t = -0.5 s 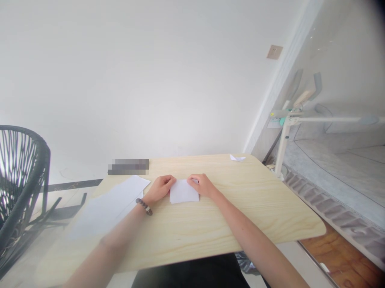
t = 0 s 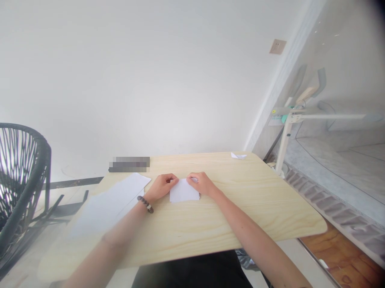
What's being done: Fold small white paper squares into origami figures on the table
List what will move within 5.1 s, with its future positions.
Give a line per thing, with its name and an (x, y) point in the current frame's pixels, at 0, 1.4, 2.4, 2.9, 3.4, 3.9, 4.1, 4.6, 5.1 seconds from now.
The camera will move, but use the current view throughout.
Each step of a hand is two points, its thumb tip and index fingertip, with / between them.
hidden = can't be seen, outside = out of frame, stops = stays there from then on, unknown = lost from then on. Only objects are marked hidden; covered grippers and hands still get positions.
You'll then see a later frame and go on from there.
left hand: (178, 180)/(178, 185) (177, 180)/(178, 185) (178, 180)/(179, 185) (178, 179)/(179, 185) (177, 179)/(179, 184) (176, 179)/(181, 180) (177, 180)/(181, 177) stops
right hand: (189, 180)/(187, 184) (191, 179)/(188, 183) (188, 181)/(186, 184) (192, 179)/(189, 182) (193, 177)/(187, 178) (190, 176)/(188, 179) (191, 175)/(191, 177) (190, 179)/(188, 177) (190, 181)/(185, 178)

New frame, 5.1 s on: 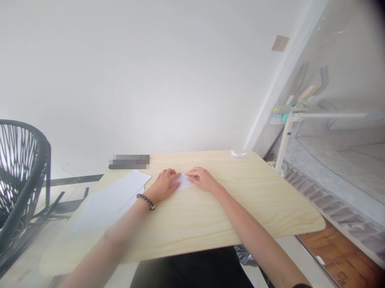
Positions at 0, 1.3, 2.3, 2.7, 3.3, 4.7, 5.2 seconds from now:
small folded white paper: (184, 182) (185, 185) (186, 182) (185, 184) (186, 183) (183, 190) (181, 186)
left hand: (179, 184)/(183, 175) (178, 176)/(179, 179) (172, 173)/(174, 176) (176, 175)/(176, 178) (175, 175)/(176, 179) (180, 179)/(181, 182) (178, 176)/(178, 179)
right hand: (190, 178)/(185, 175) (190, 175)/(188, 179) (191, 173)/(190, 176) (191, 174)/(190, 178) (191, 173)/(190, 177) (189, 176)/(193, 185) (191, 174)/(190, 179)

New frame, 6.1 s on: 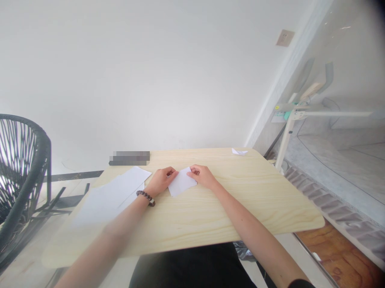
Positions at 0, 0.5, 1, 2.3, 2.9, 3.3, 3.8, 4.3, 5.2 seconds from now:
small folded white paper: (182, 182) (183, 181) (183, 182) (184, 182) (179, 186) (179, 187) (181, 187) (181, 190) (181, 192)
left hand: (177, 173)/(177, 177) (177, 178)/(182, 173) (178, 178)/(182, 173) (178, 177)/(183, 174) (178, 175)/(178, 177) (179, 176)/(179, 178) (181, 176)/(183, 178) stops
right hand: (189, 174)/(189, 174) (191, 175)/(184, 173) (192, 178)/(186, 175) (193, 176)/(194, 183) (188, 180)/(189, 180) (187, 180)/(187, 176) (188, 177)/(187, 177) (188, 178)/(186, 181) (188, 180)/(184, 181)

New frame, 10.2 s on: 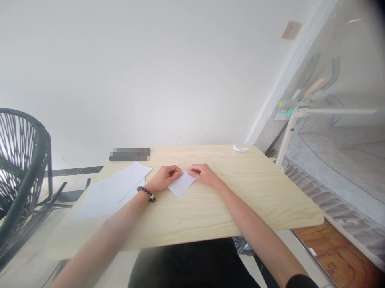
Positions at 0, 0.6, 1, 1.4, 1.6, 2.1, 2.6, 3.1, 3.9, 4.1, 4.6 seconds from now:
small folded white paper: (182, 184) (182, 183) (182, 183) (180, 185) (180, 186) (180, 187) (179, 188) (179, 187) (182, 181) (183, 179) (186, 173)
left hand: (181, 173)/(182, 176) (181, 172)/(182, 176) (181, 172)/(182, 176) (182, 174)/(183, 176) (182, 175)/(183, 176) (182, 174)/(183, 177) (182, 175)/(183, 177) (182, 174)/(183, 177) (179, 171)/(181, 173) (179, 170)/(182, 171) (177, 171)/(181, 168)
right hand: (190, 173)/(189, 176) (190, 171)/(190, 177) (190, 172)/(189, 176) (189, 173)/(189, 177) (189, 173)/(188, 177) (188, 175)/(187, 178) (188, 175)/(187, 176) (189, 174)/(187, 176) (191, 171)/(190, 173) (192, 169)/(191, 169) (194, 167)/(194, 164)

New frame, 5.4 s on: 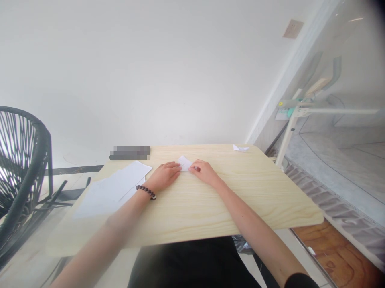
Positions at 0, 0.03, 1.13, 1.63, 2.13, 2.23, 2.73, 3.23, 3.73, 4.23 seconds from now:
left hand: (180, 174)/(184, 170) (180, 174)/(184, 170) (182, 178)/(189, 174) (182, 179)/(189, 175) (183, 178)/(190, 176) (182, 179)/(190, 176) (182, 178)/(189, 177) stops
right hand: (191, 170)/(190, 171) (191, 169)/(191, 171) (192, 170)/(196, 171) (192, 170)/(195, 171) (192, 170)/(196, 169) (192, 172)/(195, 169) (199, 170)/(197, 166) (193, 172)/(195, 166) (191, 174)/(193, 166) (193, 175)/(192, 165)

